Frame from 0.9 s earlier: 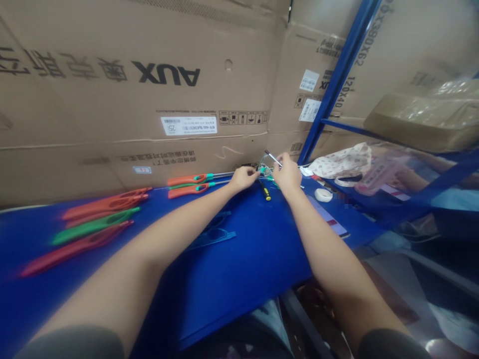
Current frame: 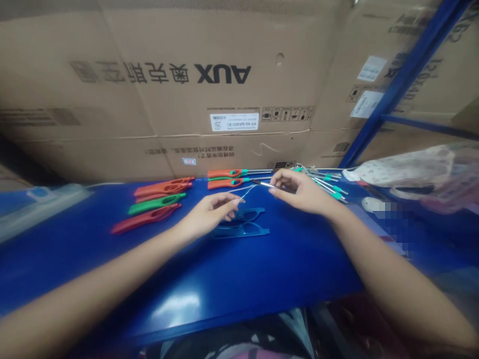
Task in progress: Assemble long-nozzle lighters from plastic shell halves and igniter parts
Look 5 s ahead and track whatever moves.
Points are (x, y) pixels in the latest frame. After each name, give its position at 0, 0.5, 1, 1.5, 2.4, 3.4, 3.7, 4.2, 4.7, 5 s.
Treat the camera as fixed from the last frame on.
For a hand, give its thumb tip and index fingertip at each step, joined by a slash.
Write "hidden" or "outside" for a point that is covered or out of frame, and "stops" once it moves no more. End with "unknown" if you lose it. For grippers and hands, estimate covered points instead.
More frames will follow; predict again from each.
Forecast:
metal nozzle tube with wires and green collar: (275, 187) (263, 209) (254, 218) (251, 220) (248, 227) (249, 229) (249, 229) (256, 224) (256, 233) (264, 227)
left hand: (239, 202)/(244, 204) (224, 218)/(224, 211) (230, 235)/(233, 225) (226, 235)/(229, 225) (230, 241)/(234, 232) (229, 239)/(235, 234) (234, 240)/(236, 237) (242, 238)/(240, 250) (244, 229)/(246, 256) (243, 230)/(246, 242)
right hand: (271, 191)/(274, 189) (254, 213)/(258, 211) (248, 225)/(251, 221) (249, 225)/(250, 221) (246, 232)/(245, 228) (246, 234)/(245, 232) (246, 235)/(244, 232) (242, 241)/(249, 237) (246, 248)/(256, 245) (252, 234)/(266, 235)

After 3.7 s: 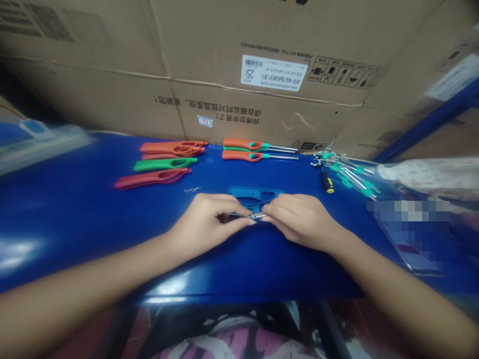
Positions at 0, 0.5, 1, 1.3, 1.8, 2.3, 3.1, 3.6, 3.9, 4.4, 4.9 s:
metal nozzle tube with wires and green collar: (272, 212) (283, 208) (281, 218) (290, 213) (295, 207) (302, 215) (306, 217) stops
left hand: (254, 222)/(256, 218) (264, 221)/(259, 234) (269, 212)/(265, 241) (268, 212)/(266, 225) (252, 209)/(255, 201) (255, 210)/(262, 205) (255, 211)/(260, 210) stops
right hand: (268, 217)/(263, 214) (262, 224)/(268, 220) (266, 233)/(274, 229) (273, 217)/(288, 221) (279, 210)/(295, 214) (287, 216)/(297, 217) (291, 216)/(295, 222) (290, 216)/(291, 221) (292, 216)/(290, 219) (290, 215)/(295, 221) (290, 216)/(293, 222)

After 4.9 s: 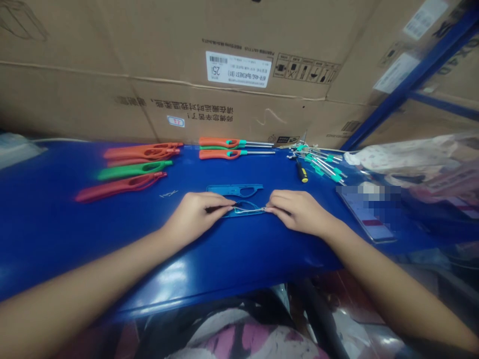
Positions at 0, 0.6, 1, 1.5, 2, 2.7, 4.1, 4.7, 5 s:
metal nozzle tube with wires and green collar: (281, 208) (280, 208) (277, 206) (269, 207) (265, 206) (264, 207) (267, 206) (272, 208) (271, 208)
blue lighter shell half: (237, 210) (236, 211) (232, 211) (220, 214) (221, 212) (221, 213) (222, 211) (222, 214) (221, 215)
left hand: (233, 209)/(238, 205) (231, 208)/(236, 205) (228, 209)/(233, 204) (222, 205)/(228, 203) (223, 206)/(229, 204) (224, 206)/(228, 204) (220, 207)/(227, 206) (225, 212)/(232, 206) (223, 213)/(231, 206)
right hand: (268, 209)/(272, 213) (264, 208)/(267, 210) (256, 211)/(264, 208) (254, 216)/(245, 212) (245, 211)/(248, 214) (251, 219)/(254, 217) (243, 192)/(247, 196) (234, 209)/(234, 210) (236, 209)/(237, 210)

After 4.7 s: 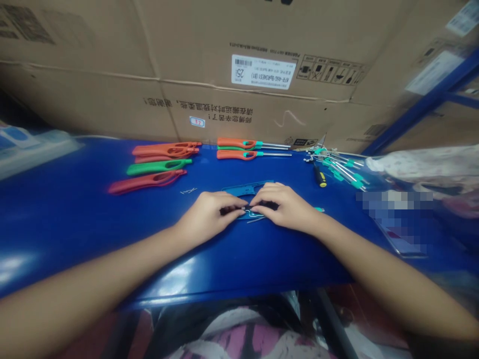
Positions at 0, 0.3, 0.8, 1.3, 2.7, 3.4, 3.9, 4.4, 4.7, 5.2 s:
left hand: (243, 211)/(249, 206) (241, 213)/(248, 206) (240, 212)/(248, 209) (241, 209)/(246, 204) (236, 217)/(246, 208) (238, 217)/(249, 218) stops
right hand: (252, 209)/(251, 210) (254, 209)/(254, 210) (253, 210)/(254, 214) (258, 206)/(256, 207) (262, 211)/(269, 213) (263, 213)/(264, 214) stops

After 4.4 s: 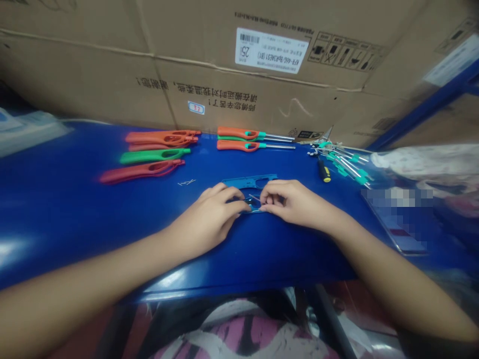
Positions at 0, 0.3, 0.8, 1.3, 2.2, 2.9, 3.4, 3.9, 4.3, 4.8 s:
metal nozzle tube with wires and green collar: (286, 206) (286, 207) (285, 207) (286, 208) (297, 206) (297, 206) (297, 206) (297, 206) hidden hidden
small green plastic trigger: hidden hidden hidden hidden hidden hidden (290, 175) (287, 177) (261, 202) (258, 205)
left hand: (238, 212)/(251, 211) (237, 212)/(252, 213) (238, 213)/(253, 214) (238, 213)/(248, 205) (236, 209)/(246, 202) (236, 211)/(245, 202) (237, 211)/(246, 202) stops
right hand: (262, 207)/(264, 208) (267, 206)/(265, 209) (266, 206)/(264, 210) (265, 221)/(261, 217) (341, 170)/(339, 163) (342, 175)/(342, 172) (295, 177)/(293, 175) (293, 181)/(296, 184) (270, 204)/(270, 206) (268, 207)/(269, 210)

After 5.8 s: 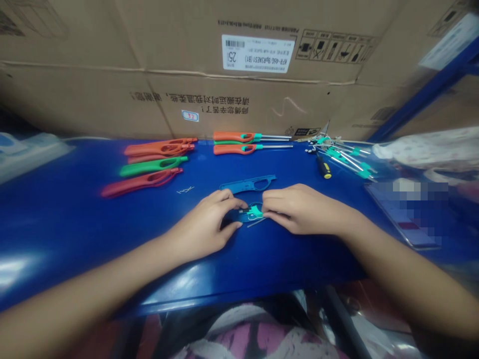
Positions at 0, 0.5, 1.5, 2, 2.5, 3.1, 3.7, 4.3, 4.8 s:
left hand: (240, 221)/(249, 210) (238, 221)/(247, 210) (239, 220)/(253, 216) stops
right hand: (267, 214)/(272, 220) (267, 213)/(272, 222) (269, 215)/(269, 220) (271, 221)/(265, 223) (270, 211)/(269, 217) (266, 212)/(271, 221) (272, 223)/(268, 223) (268, 210)/(269, 213) (271, 208)/(267, 211)

